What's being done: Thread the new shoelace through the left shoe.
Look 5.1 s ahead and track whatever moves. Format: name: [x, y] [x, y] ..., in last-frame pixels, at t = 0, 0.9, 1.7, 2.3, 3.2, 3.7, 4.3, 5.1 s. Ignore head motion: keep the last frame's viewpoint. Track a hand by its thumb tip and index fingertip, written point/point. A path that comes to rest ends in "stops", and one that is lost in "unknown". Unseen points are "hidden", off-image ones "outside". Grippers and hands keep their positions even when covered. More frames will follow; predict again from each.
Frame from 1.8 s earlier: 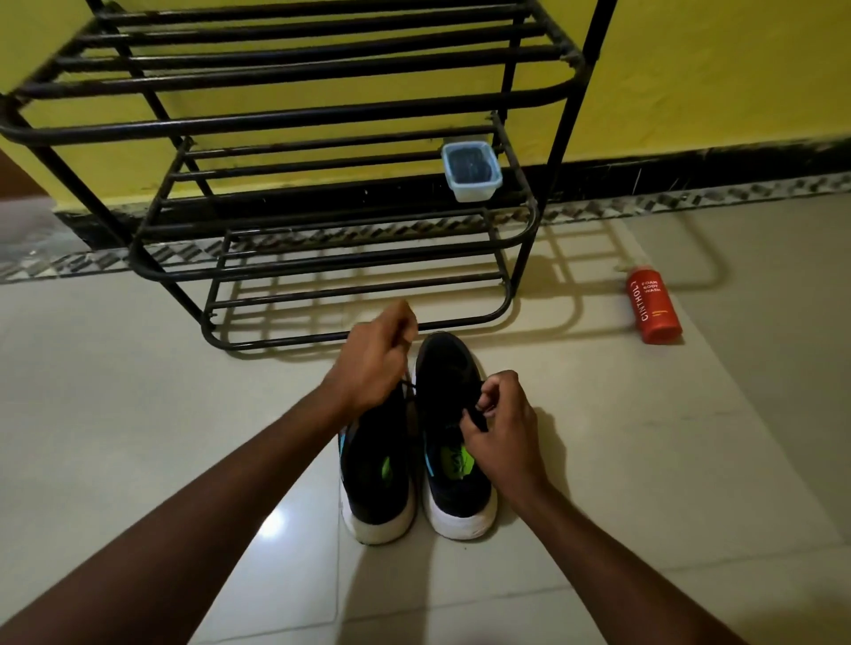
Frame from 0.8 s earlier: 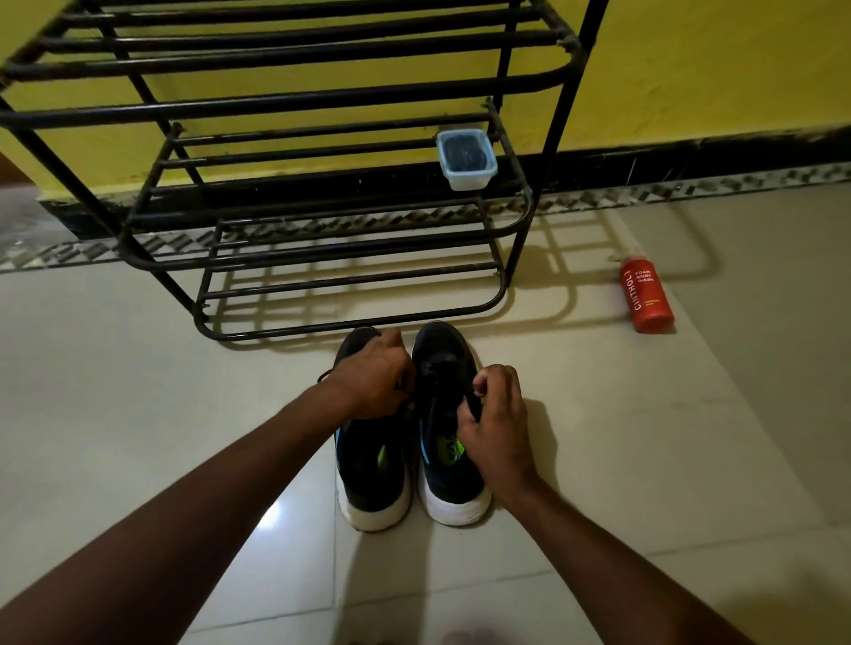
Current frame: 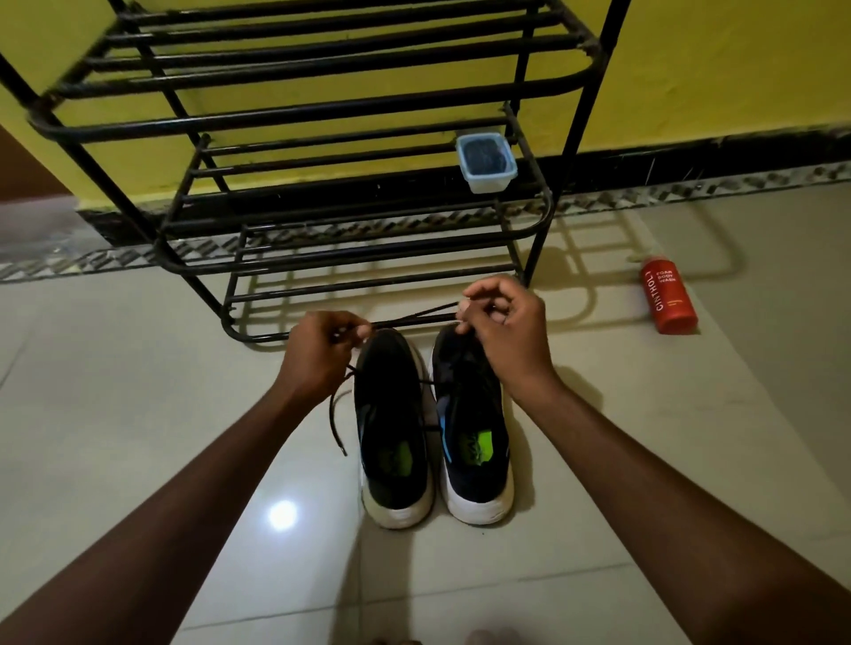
black shoelace: [423, 317] [457, 364] [483, 379] [486, 376] [482, 373] [494, 373] [511, 389] [524, 328]
left hand: [365, 327]/[374, 331] [445, 359]/[437, 359] [481, 377]/[480, 377] [479, 375]/[482, 375] [468, 378]/[469, 361] [472, 389]/[457, 358] [466, 391]/[460, 368] [524, 342]/[528, 323]
right hand: [463, 305]/[467, 298] [470, 394]/[476, 373] [496, 390]/[497, 374] [497, 384]/[498, 377] [490, 380]/[500, 366] [505, 388]/[497, 381] [527, 395]/[522, 398] [545, 317]/[535, 318]

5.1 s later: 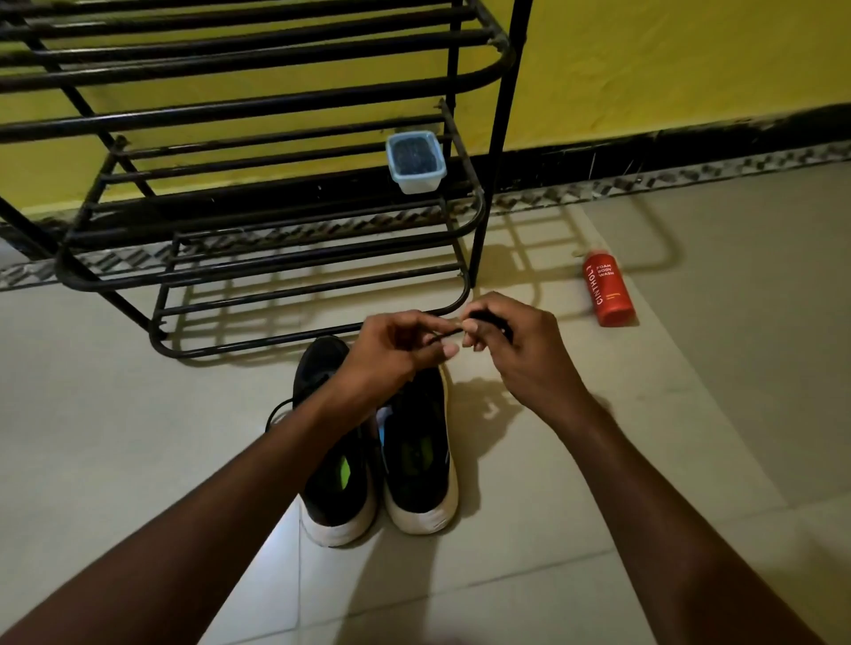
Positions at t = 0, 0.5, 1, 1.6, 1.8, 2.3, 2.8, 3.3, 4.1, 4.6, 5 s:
black shoelace: [452, 332] [436, 332] [435, 351] [416, 382] [401, 393] [397, 396] [396, 394] [402, 389] [388, 397] [403, 389] [364, 332]
left hand: [453, 347]/[457, 327] [392, 303]/[396, 307] [412, 349]/[402, 328] [387, 405]/[388, 405] [387, 405]/[386, 402] [388, 408]/[386, 404] [378, 406]/[385, 404] [358, 344]/[357, 353] [347, 338]/[343, 352] [383, 373]/[383, 368] [344, 329]/[353, 327]
right hand: [472, 320]/[462, 322] [481, 373]/[475, 386] [474, 392]/[472, 400] [424, 392]/[429, 387] [403, 398]/[411, 393] [403, 398]/[413, 395] [398, 400]/[400, 392] [420, 420]/[431, 397] [425, 418]/[433, 407] [422, 416]/[432, 400] [366, 351]/[370, 322]

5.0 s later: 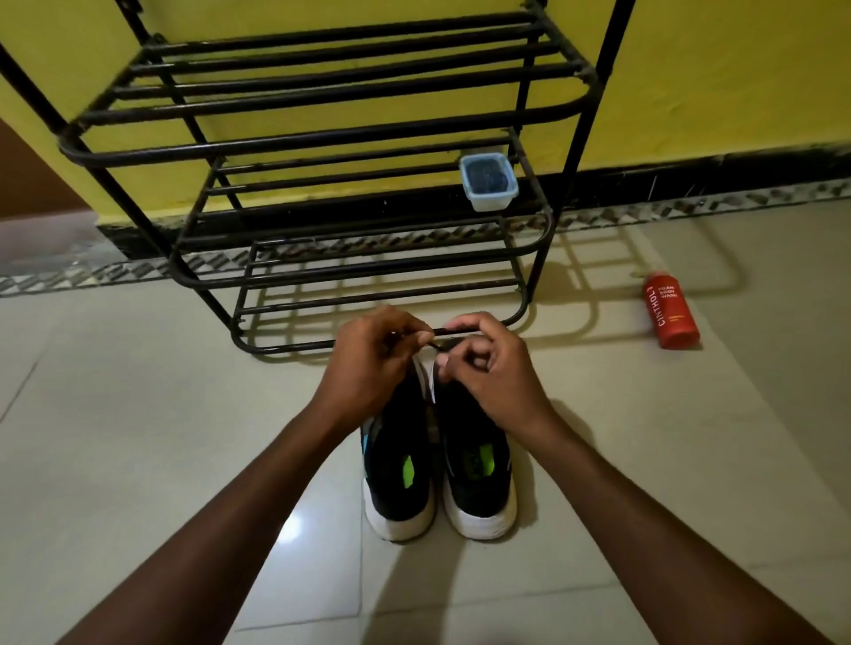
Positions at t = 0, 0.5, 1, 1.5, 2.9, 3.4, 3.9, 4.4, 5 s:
black shoelace: [441, 338] [431, 348] [448, 381] [482, 397] [485, 400] [485, 401] [506, 411] [520, 368] [523, 384]
left hand: [425, 334]/[433, 333] [350, 380]/[356, 380] [426, 384]/[426, 385] [476, 404]/[472, 394] [478, 402]/[461, 392] [483, 405]/[464, 385] [477, 410]/[465, 359] [477, 411]/[462, 374] [473, 413]/[462, 377]
right hand: [441, 356]/[447, 329] [483, 329]/[485, 326] [468, 418]/[478, 396] [495, 408]/[505, 399] [494, 402]/[501, 399] [495, 402]/[501, 393] [518, 392]/[508, 392] [543, 350]/[540, 359] [515, 382]/[524, 397]

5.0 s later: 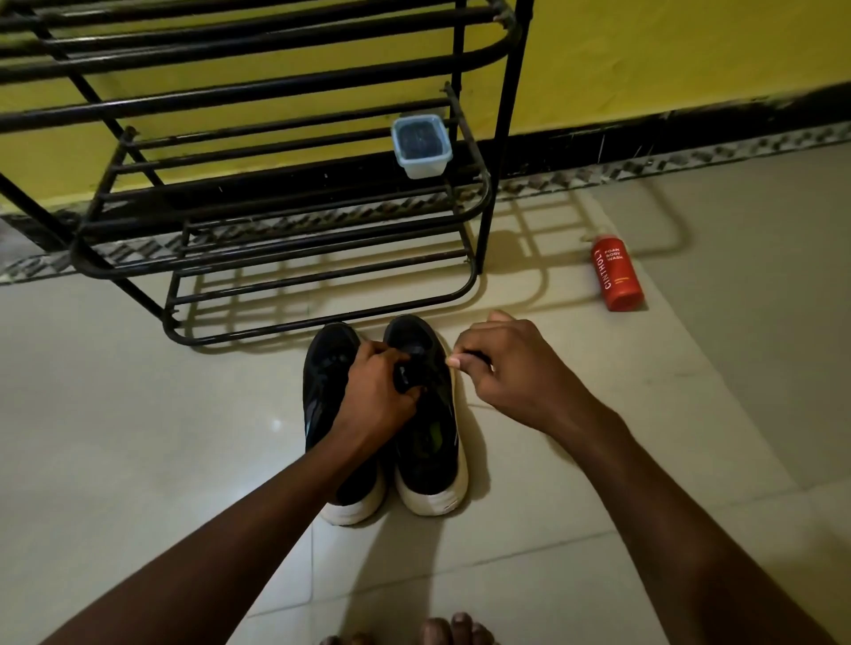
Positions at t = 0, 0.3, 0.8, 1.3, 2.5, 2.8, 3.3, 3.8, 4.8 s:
black shoelace: [459, 356] [455, 346] [455, 338] [463, 348] [406, 383] [404, 384] [402, 386] [402, 387] [399, 376]
left hand: [419, 389]/[407, 354] [450, 376]/[451, 339] [421, 314]/[427, 319] [430, 404]/[413, 381] [388, 391]/[394, 401] [389, 388]/[394, 398] [391, 387]/[396, 393] [385, 381]/[395, 392] [361, 377]/[361, 370]
right hand: [450, 355]/[461, 369] [471, 327]/[461, 328] [498, 379]/[487, 380] [486, 359]/[476, 367] [410, 389]/[413, 370] [407, 391]/[410, 371] [409, 392]/[409, 380] [409, 395]/[406, 382] [434, 406]/[446, 398]

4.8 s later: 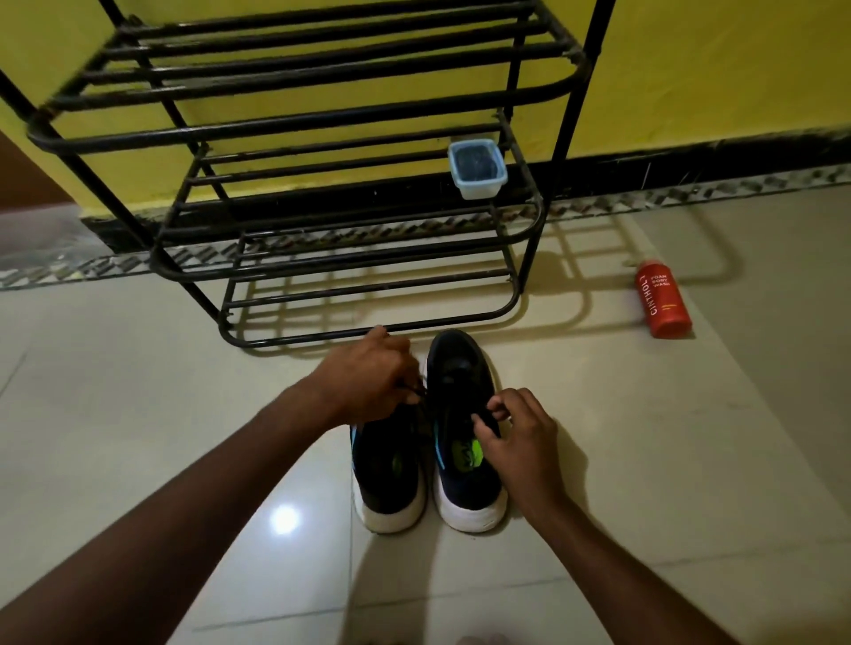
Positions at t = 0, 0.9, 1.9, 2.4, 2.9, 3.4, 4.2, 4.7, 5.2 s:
black shoelace: [445, 390] [459, 384] [408, 359] [457, 386] [470, 395] [461, 390] [477, 400] stops
left hand: [410, 388]/[409, 382] [434, 390]/[437, 385] [346, 378]/[354, 376] [434, 365]/[433, 366] [457, 385]/[461, 392] [431, 372]/[444, 369] [459, 396]/[468, 402] [464, 406]/[469, 405] [469, 403]/[475, 406]
right hand: [477, 422]/[491, 415] [468, 423]/[485, 408] [465, 345]/[464, 341] [467, 421]/[477, 402] [481, 409]/[485, 397] [482, 411]/[485, 398] [484, 412]/[485, 401] [485, 414]/[490, 402] [484, 414]/[492, 399]

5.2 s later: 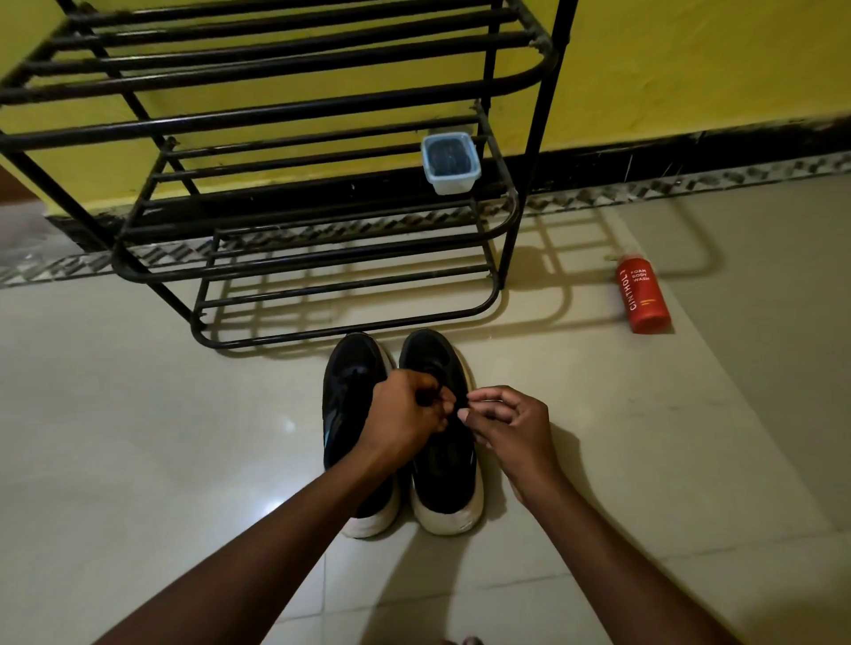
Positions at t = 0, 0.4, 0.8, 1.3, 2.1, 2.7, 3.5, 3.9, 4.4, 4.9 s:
black shoelace: [457, 402] [457, 403] [459, 402] [449, 399] [471, 378] [458, 379] [472, 373] [470, 367] [479, 361] [466, 341]
left hand: [443, 403]/[449, 406] [444, 400]/[446, 405] [444, 403]/[452, 403] [448, 403]/[438, 386] [430, 421]/[418, 400] [413, 349]/[421, 353] [407, 333]/[415, 339] [416, 301]/[401, 304] [411, 290]/[397, 271] [422, 278]/[422, 277]
right hand: [459, 413]/[467, 399] [458, 414]/[468, 402] [458, 416]/[465, 395] [465, 408]/[457, 400] [486, 362]/[482, 370] [474, 324]/[467, 356] [473, 314]/[492, 274] [473, 301]/[491, 281] [485, 298]/[501, 274] [468, 278]/[475, 267]

